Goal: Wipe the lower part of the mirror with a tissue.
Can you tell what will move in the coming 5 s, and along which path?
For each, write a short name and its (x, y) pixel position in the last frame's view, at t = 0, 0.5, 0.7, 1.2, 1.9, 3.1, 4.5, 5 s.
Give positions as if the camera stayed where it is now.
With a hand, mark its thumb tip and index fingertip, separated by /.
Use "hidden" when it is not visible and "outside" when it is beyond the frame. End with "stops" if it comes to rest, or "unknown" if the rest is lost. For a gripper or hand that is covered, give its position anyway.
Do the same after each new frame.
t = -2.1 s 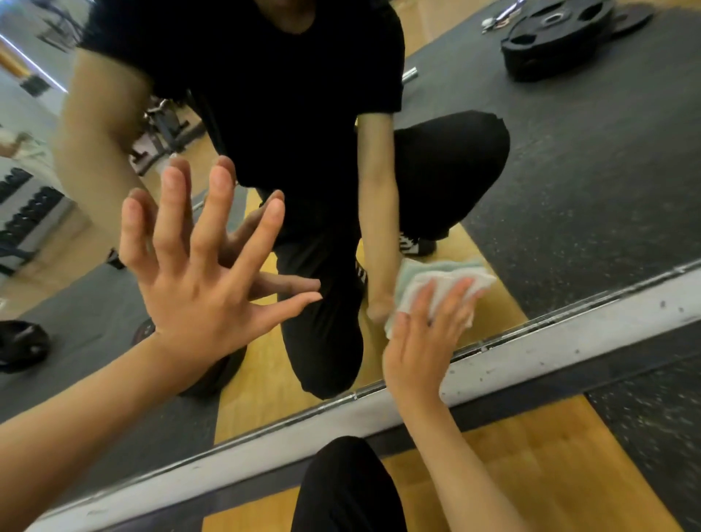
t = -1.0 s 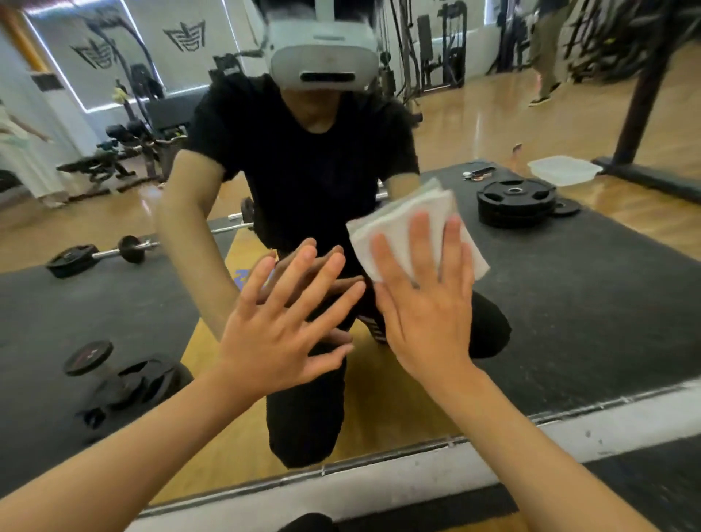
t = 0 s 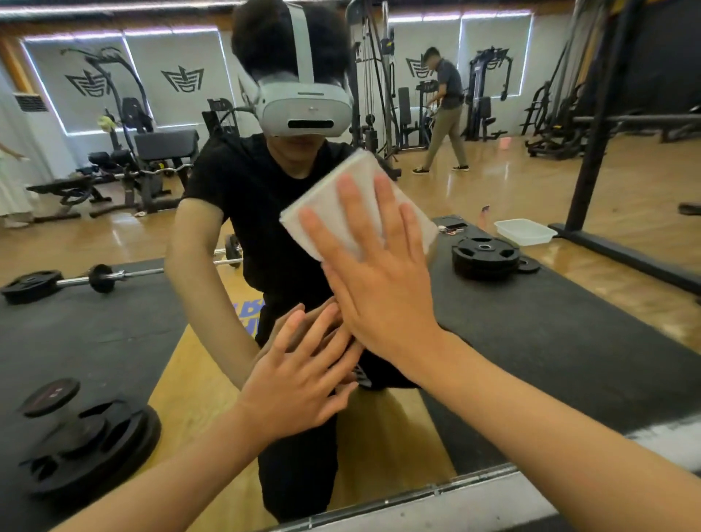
folded white tissue: (357, 211) (482, 229) (383, 221) (478, 219) (471, 230) (487, 200) (458, 208) (627, 216)
left hand: (349, 369)/(355, 321) (345, 369)/(355, 318) (345, 370)/(355, 319) (341, 365)/(358, 320) (398, 322)/(382, 264) (395, 317)/(375, 262) (393, 317)/(363, 264) (391, 316)/(370, 263)
right hand: (331, 249)/(315, 200) (450, 256)/(465, 205) (362, 263)/(351, 216) (447, 256)/(452, 206) (440, 269)/(445, 219) (474, 242)/(457, 196) (421, 240)/(427, 190) (588, 243)/(606, 198)

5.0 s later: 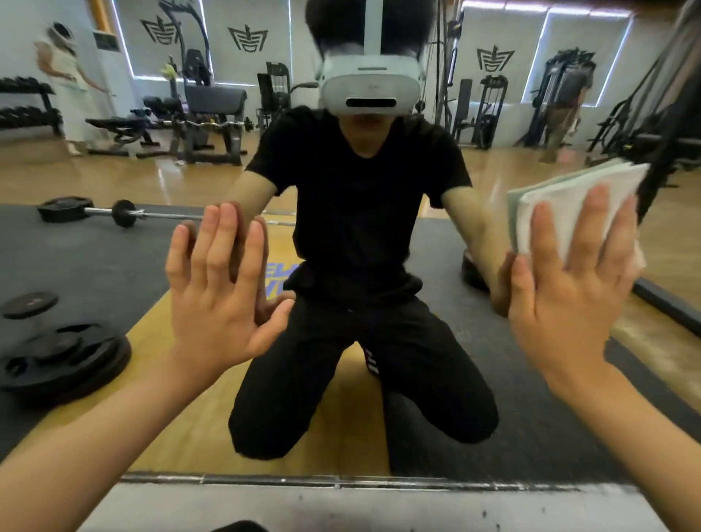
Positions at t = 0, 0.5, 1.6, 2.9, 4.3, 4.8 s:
folded white tissue: (578, 219) (362, 341) (342, 400) (399, 459) (411, 432) (397, 394)
left hand: (286, 284)/(250, 213) (277, 280)/(246, 216) (276, 280)/(242, 219) (277, 278)/(238, 219) (273, 279)/(236, 216) (280, 276)/(244, 214)
right hand: (530, 246)/(557, 192) (341, 367)/(325, 332) (330, 422)/(316, 388) (443, 486)/(375, 448) (428, 461)/(388, 423) (385, 416)/(380, 374)

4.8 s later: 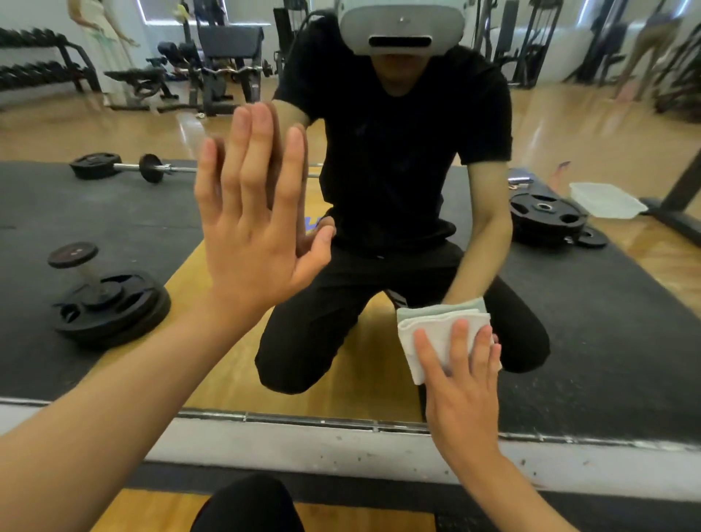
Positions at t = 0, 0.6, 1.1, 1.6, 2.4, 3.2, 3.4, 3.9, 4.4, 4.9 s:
folded white tissue: (446, 342) (453, 190) (443, 248) (508, 193) (694, 153) (575, 260) (553, 352) (558, 304) (508, 406) (555, 296)
left hand: (322, 207)/(280, 125) (322, 209)/(284, 124) (321, 210)/(285, 126) (323, 209)/(283, 123) (316, 207)/(283, 122) (383, 298)/(448, 271) (400, 313)/(459, 276) (403, 304)/(455, 260) (402, 305)/(451, 256) (407, 299)/(457, 252)
right hand: (431, 365)/(430, 319) (397, 232)/(427, 160) (401, 281)/(417, 223) (472, 238)/(476, 173) (618, 201)/(669, 125) (519, 266)/(576, 232) (515, 347)/(566, 339) (514, 297)/(552, 286) (500, 399)/(539, 410) (506, 302)/(563, 277)

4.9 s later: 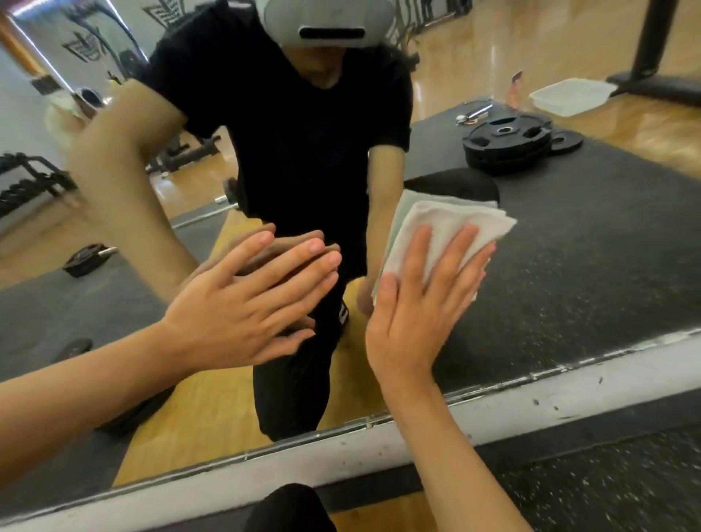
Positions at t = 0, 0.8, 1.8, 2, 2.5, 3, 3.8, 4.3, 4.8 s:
folded white tissue: (441, 247) (418, 186) (167, 9) outside (278, 9) (286, 39) (259, 105) (291, 48) outside
left hand: (313, 301)/(327, 240) (309, 308)/(326, 246) (310, 311)/(325, 246) (309, 310)/(327, 245) (311, 313)/(326, 244) (312, 309)/(328, 243) (307, 307)/(314, 246) (310, 304)/(325, 240) (310, 307)/(330, 244)
right hand: (398, 271)/(441, 224) (387, 239)/(375, 180) (178, 95)/(97, 7) (404, 10)/outside (283, 108)/(218, 26) (240, 105)/outside (231, 176)/(188, 86) (262, 126)/(225, 40) (582, 12)/outside

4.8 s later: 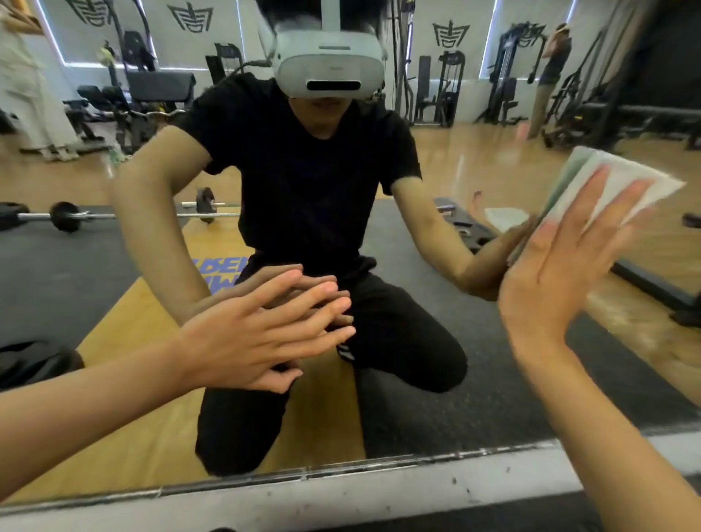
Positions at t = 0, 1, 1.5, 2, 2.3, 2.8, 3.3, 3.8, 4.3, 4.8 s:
folded white tissue: (602, 203) (420, 293) (484, 434) (470, 416) (483, 385) (462, 364) (407, 187) (490, 418) (504, 268) (498, 288)
left hand: (300, 349)/(341, 301) (301, 352)/(346, 314) (302, 353)/(346, 314) (301, 350)/(346, 312) (303, 349)/(347, 311) (299, 359)/(347, 316) (302, 361)/(342, 304) (300, 351)/(344, 312) (298, 352)/(344, 311) (426, 288)/(456, 223)
right hand: (556, 213)/(605, 171) (383, 314)/(405, 272) (487, 427)/(506, 440) (464, 416)/(497, 416) (475, 378)/(510, 382) (447, 367)/(491, 346) (365, 225)/(383, 171) (471, 421)/(510, 405) (471, 292)/(490, 253) (467, 323)/(477, 279)

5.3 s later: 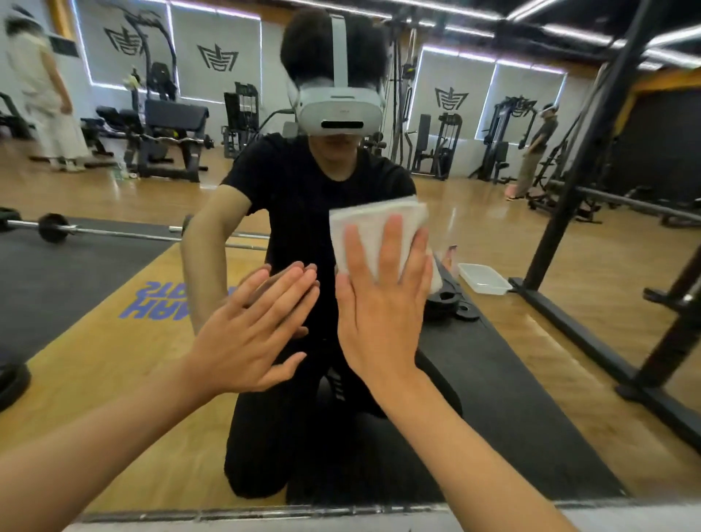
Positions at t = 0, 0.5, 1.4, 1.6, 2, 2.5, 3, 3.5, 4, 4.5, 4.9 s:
folded white tissue: (383, 247) (540, 257) (532, 253) (419, 232) (561, 271) (408, 236) (367, 244) (496, 268) (534, 297) (435, 379) (417, 319)
left hand: (306, 334)/(309, 273) (307, 334)/(335, 297) (310, 345)/(334, 294) (310, 344)/(333, 294) (312, 342)/(335, 294) (310, 341)/(331, 291) (312, 344)/(331, 292) (312, 342)/(334, 295) (312, 337)/(331, 292) (313, 349)/(330, 293) (314, 365)/(336, 309)
right hand: (343, 269)/(356, 220) (503, 276)/(526, 234) (490, 257)/(522, 207) (378, 250)/(396, 196) (518, 278)/(555, 230) (382, 272)/(381, 221) (326, 259)/(341, 207) (452, 271)/(483, 229) (497, 301)/(527, 262) (403, 384)/(437, 360) (373, 313)/(412, 293)

